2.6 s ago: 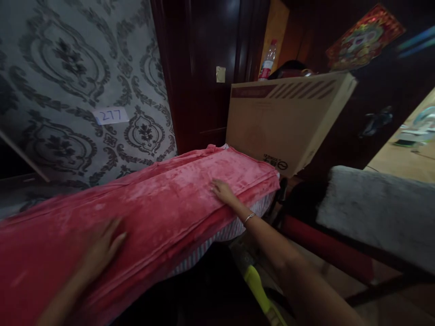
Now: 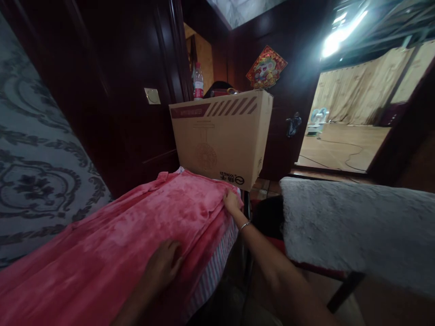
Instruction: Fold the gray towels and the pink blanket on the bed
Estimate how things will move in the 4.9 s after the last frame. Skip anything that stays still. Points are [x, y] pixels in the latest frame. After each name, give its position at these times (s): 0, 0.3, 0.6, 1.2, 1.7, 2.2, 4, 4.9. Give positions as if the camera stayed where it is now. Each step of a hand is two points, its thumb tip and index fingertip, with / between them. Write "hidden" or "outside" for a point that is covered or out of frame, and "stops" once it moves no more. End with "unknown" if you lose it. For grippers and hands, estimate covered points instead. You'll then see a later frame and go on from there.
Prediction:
pink fleece blanket: [95, 263] [98, 257] [97, 261] outside outside outside outside outside
left hand: [179, 256]/[180, 249] [171, 258]/[178, 252] [179, 255]/[183, 256] [179, 267]/[178, 245] outside/[102, 298] outside/[81, 320] unknown
right hand: [226, 195]/[225, 189] [226, 193]/[223, 187] [230, 193]/[229, 188] [214, 204]/[220, 195] [199, 226]/[197, 215] [120, 312]/[113, 289] outside unknown

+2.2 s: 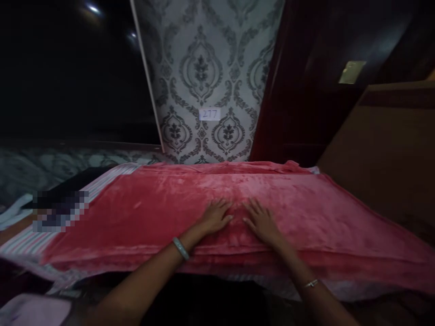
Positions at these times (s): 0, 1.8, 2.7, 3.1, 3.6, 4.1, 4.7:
pink fleece blanket: [228, 208] [214, 205] [211, 215] [210, 214] [219, 214] stops
left hand: [230, 217]/[231, 203] [57, 252]/[48, 267] [51, 258]/[43, 267] [47, 260]/[36, 270] [50, 254]/[43, 262] [69, 235]/[62, 224] [129, 224]/[126, 212]
right hand: [244, 218]/[243, 204] [215, 240]/[212, 223] [147, 251]/[145, 247] [149, 250]/[147, 250] [153, 246]/[146, 250] [184, 222]/[184, 214] [214, 233]/[214, 216]

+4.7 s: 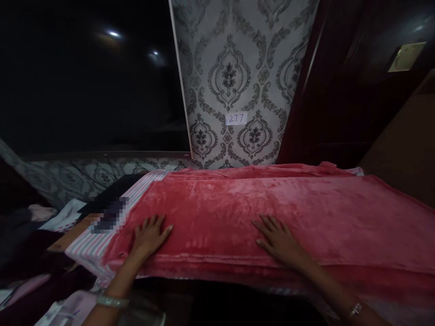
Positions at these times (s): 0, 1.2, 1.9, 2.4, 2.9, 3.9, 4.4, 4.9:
pink fleece blanket: [262, 217] [255, 211] [254, 211] [254, 213] [265, 214] [289, 217] [298, 216] [298, 215]
left hand: [171, 226]/[166, 214] [158, 184]/[154, 187] [158, 181]/[155, 182] [152, 195]/[147, 197] unknown
right hand: [255, 238]/[251, 220] [227, 248]/[220, 230] [192, 235]/[186, 217] [191, 233]/[186, 218] [213, 198]/[208, 195] [236, 204]/[233, 188] [238, 213]/[237, 195] unknown

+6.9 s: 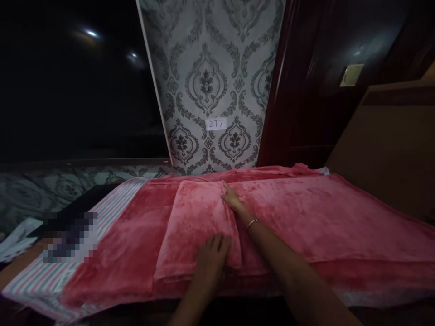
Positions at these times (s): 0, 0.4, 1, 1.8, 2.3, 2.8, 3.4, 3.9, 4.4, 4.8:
left hand: [220, 264]/[229, 240] [230, 260]/[239, 245] [237, 261]/[243, 247] [201, 222]/[194, 207] [201, 224]/[196, 209] [197, 216]/[195, 206] [196, 195]/[191, 190] [197, 196]/[195, 190] [193, 195]/[190, 190] [215, 196]/[212, 189]
right hand: [222, 196]/[222, 183] [223, 192]/[223, 183] [227, 205]/[227, 190] [207, 213]/[213, 199] [212, 209]/[215, 197] unknown

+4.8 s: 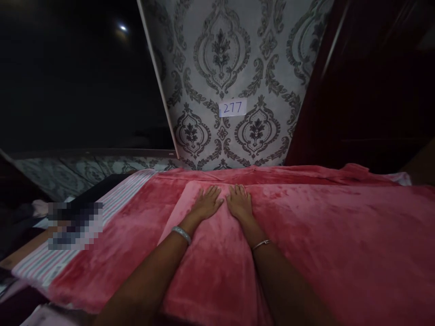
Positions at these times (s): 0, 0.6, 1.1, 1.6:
left hand: [224, 199]/[222, 190] [192, 190]/[188, 186] [238, 198]/[239, 188] [199, 189]/[193, 182]
right hand: [228, 195]/[230, 186] [230, 194]/[231, 186] [240, 183]/[241, 179] [238, 184]/[238, 181]

